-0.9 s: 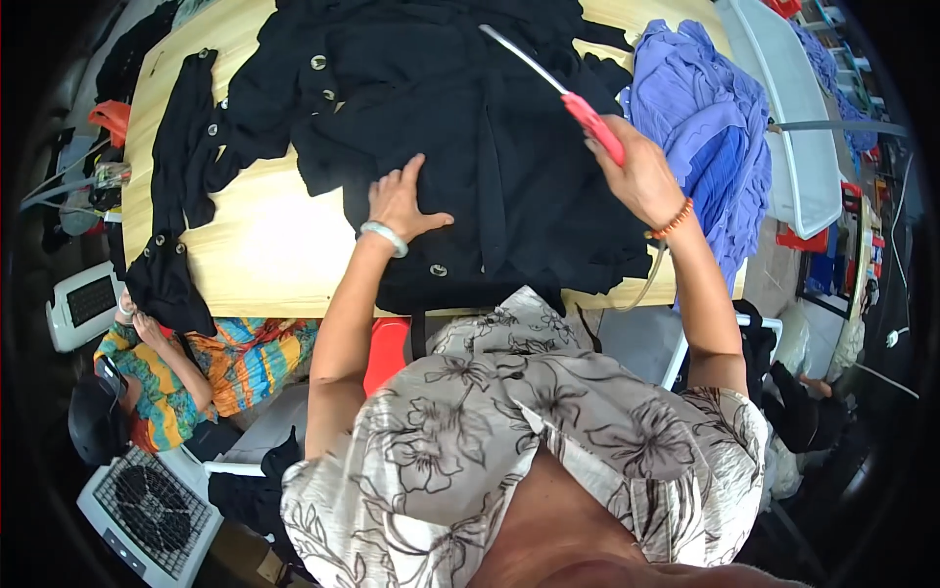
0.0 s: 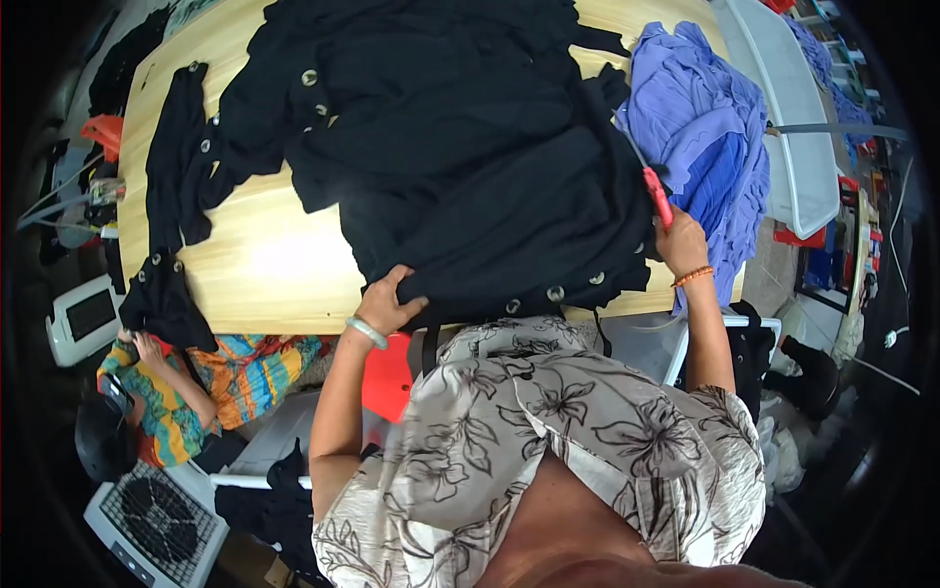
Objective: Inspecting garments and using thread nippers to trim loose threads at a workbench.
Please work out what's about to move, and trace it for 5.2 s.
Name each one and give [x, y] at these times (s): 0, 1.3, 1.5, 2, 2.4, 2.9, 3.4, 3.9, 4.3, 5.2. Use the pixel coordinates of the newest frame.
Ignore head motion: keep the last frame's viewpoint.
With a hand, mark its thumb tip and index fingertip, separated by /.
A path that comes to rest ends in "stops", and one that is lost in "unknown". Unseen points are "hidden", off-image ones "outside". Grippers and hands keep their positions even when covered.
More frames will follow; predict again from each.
pink air blow gun with metal nozzle: [655, 190] [742, 162] [693, 213] [656, 178] [569, 271] [643, 209] [554, 265] [687, 202] [733, 155] [673, 105]
black buttoned garment: [492, 213] [531, 179] [527, 199] [522, 214] [561, 218] [549, 234] [577, 217] [563, 237] [540, 242] [549, 223]
left hand: [423, 298]/[411, 270] [417, 248]/[427, 240] [456, 315]/[467, 300] [492, 332]/[505, 297] [508, 295]/[508, 277] [428, 255]/[422, 241] [524, 294]/[528, 279] [442, 304]/[444, 287] [393, 294]/[406, 286] [366, 304]/[375, 291]
right hand: [655, 217]/[665, 215] [715, 193]/[739, 161] [684, 253]/[699, 222] [660, 216]/[650, 199] [562, 317]/[579, 264] [623, 244]/[632, 223] [550, 310]/[567, 265] [674, 249]/[689, 220] [718, 185]/[734, 165] [659, 144]/[665, 139]

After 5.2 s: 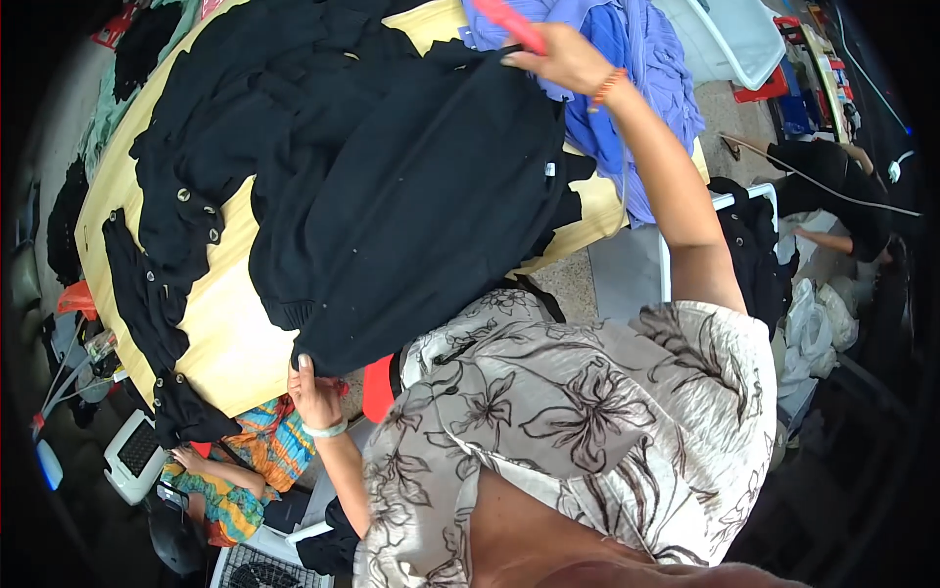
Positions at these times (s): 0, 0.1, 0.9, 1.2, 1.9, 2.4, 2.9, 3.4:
pink air blow gun with metal nozzle: [502, 15] [465, 51] [550, 135] [521, 157] [423, 254] [457, 80] [331, 89] [272, 195]
black buttoned garment: [426, 206] [422, 209] [418, 193] [395, 197] [392, 207] [407, 205] [382, 216] [398, 192]
left hand: [303, 353]/[308, 338] [311, 345]/[308, 336] [503, 152]/[491, 114] [504, 152]/[491, 112] [506, 155]/[489, 114] [273, 255]/[256, 260] [362, 289]/[352, 271] [368, 281]/[353, 263]
right hand: [507, 63]/[517, 54] [487, 73]/[505, 60] [575, 154]/[578, 133] [549, 178]/[545, 151] [463, 253]/[446, 234] [474, 109]/[501, 98] [348, 117]/[370, 108] [297, 195]/[301, 190]

